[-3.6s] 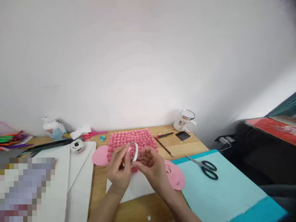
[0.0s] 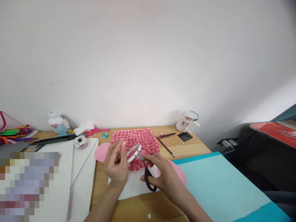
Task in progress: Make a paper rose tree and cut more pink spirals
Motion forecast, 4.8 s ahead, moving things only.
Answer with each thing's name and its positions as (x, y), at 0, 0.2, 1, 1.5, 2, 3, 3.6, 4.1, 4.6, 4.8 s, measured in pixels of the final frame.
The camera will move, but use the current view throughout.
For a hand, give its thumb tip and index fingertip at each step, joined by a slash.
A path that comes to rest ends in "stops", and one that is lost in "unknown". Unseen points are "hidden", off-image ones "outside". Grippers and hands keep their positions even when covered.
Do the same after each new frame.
white tape roll: (134, 153) (134, 153) (136, 155) (134, 153) (134, 154) (147, 167) (156, 182) (157, 189) stops
black-handled scissors: (147, 171) (151, 167) (152, 155) (152, 169) (149, 169) (195, 166) (194, 163) stops
small pink paper rose: (123, 144) (124, 145) (127, 147) (124, 145) (125, 145) (161, 177) (177, 196) (159, 164) (146, 152) (144, 151)
left hand: (123, 147)/(123, 141) (123, 147)/(123, 140) (126, 150)/(128, 143) (124, 149)/(123, 141) (124, 149)/(124, 142) (153, 186)/(164, 177) (173, 203)/(178, 196) (156, 168)/(164, 165) (148, 154)/(149, 148) (146, 152)/(147, 148)
right hand: (143, 180)/(141, 158) (145, 169)/(145, 161) (145, 155)/(147, 153) (147, 176)/(146, 158) (142, 177)/(142, 165) (202, 171)/(188, 162) (181, 158)/(181, 161) (181, 156)/(183, 160) (174, 152)/(178, 158) (156, 152)/(160, 158)

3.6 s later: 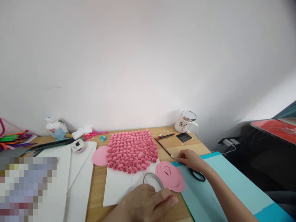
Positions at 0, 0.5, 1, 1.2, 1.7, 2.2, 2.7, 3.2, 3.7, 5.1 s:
white tape roll: (153, 185) (154, 193) stops
small pink paper rose: (173, 200) (155, 167) (142, 155) (140, 154) (141, 153) (142, 154) (140, 153) stops
left hand: (169, 207)/(175, 200) (152, 171)/(160, 168) (144, 157)/(145, 151) (142, 155)/(143, 151) (143, 155)/(144, 150) (144, 155)/(145, 152) (144, 154)/(145, 153) (141, 151)/(141, 149) (142, 153)/(142, 150) (141, 153)/(140, 148)
right hand: (179, 159)/(180, 162) (179, 158)/(182, 162) (171, 154)/(175, 160) (151, 155)/(156, 161) (144, 154)/(149, 160) (145, 157)/(147, 160) (144, 155)/(145, 158) (143, 153)/(146, 150) (143, 152)/(147, 153) (162, 138)/(159, 145)

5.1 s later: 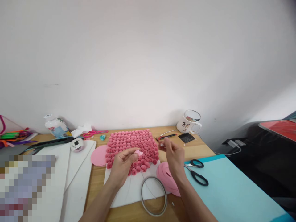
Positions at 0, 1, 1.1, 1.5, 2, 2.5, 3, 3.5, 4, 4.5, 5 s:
left hand: (140, 155)/(140, 150) (143, 156)/(144, 155) (143, 156)/(145, 154) (140, 155)/(141, 153) (142, 155)/(144, 153) (142, 156)/(144, 153) (142, 155)/(144, 154) (141, 156)/(144, 154) (139, 154)/(140, 151) (141, 154)/(141, 152) (142, 156)/(142, 155)
right hand: (163, 139)/(160, 147) (144, 154)/(146, 160) (144, 153)/(145, 159) (152, 146)/(151, 156) (146, 153)/(144, 157) (147, 152)/(145, 156) (146, 153)/(143, 158) (146, 155)/(144, 159) (152, 147)/(151, 157) (145, 155)/(143, 158) (144, 155)/(144, 159)

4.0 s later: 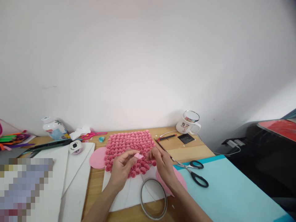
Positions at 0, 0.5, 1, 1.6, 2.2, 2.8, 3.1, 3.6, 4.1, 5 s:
small pink paper rose: (138, 156) (138, 156) (139, 158) (138, 158) (139, 158) (141, 159) (139, 160) (141, 158) (145, 151) (141, 155)
left hand: (138, 156)/(139, 153) (140, 156)/(140, 154) (141, 158)/(141, 157) (141, 159)/(141, 161) (142, 157)/(143, 156) (141, 156)/(143, 162) (142, 157)/(141, 162) (140, 155)/(142, 161) (117, 147)/(116, 141) (116, 147)/(115, 142)
right hand: (152, 149)/(151, 159) (144, 157)/(142, 160) (143, 157)/(143, 161) (143, 160)/(136, 157) (142, 158)/(139, 155) (142, 157)/(140, 156) (141, 161)/(137, 159) (144, 158)/(142, 160) (146, 150)/(146, 153) (144, 153)/(140, 157)

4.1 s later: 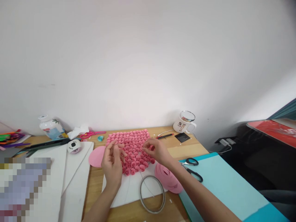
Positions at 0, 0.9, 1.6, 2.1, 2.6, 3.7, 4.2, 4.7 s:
small pink paper rose: (144, 149) (140, 153) (139, 153) hidden hidden hidden hidden hidden
pink paper spiral: (166, 175) (166, 175) (166, 175) (166, 175) (166, 175) (164, 170) (154, 144) (142, 153)
left hand: (117, 145)/(116, 140) (117, 145)/(115, 140) (116, 145)/(114, 140) (118, 145)/(116, 140) (137, 153)/(138, 154) (140, 153)/(140, 157) (135, 151)/(140, 161) (139, 154)/(138, 147)
right hand: (145, 148)/(145, 151) (143, 152)/(139, 155) (145, 160)/(139, 159) (157, 157)/(149, 155) (162, 185)/(156, 182) (166, 163)/(164, 162) (154, 139)/(152, 137) (142, 151)/(143, 143)

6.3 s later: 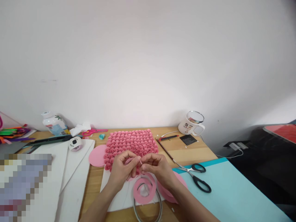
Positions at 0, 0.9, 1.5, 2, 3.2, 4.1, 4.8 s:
right hand: (141, 168)/(142, 163) (141, 167)/(142, 166) (143, 161)/(140, 163) (142, 163)/(144, 165) (144, 159)/(144, 155) (144, 161)/(148, 153) (148, 157)/(149, 156)

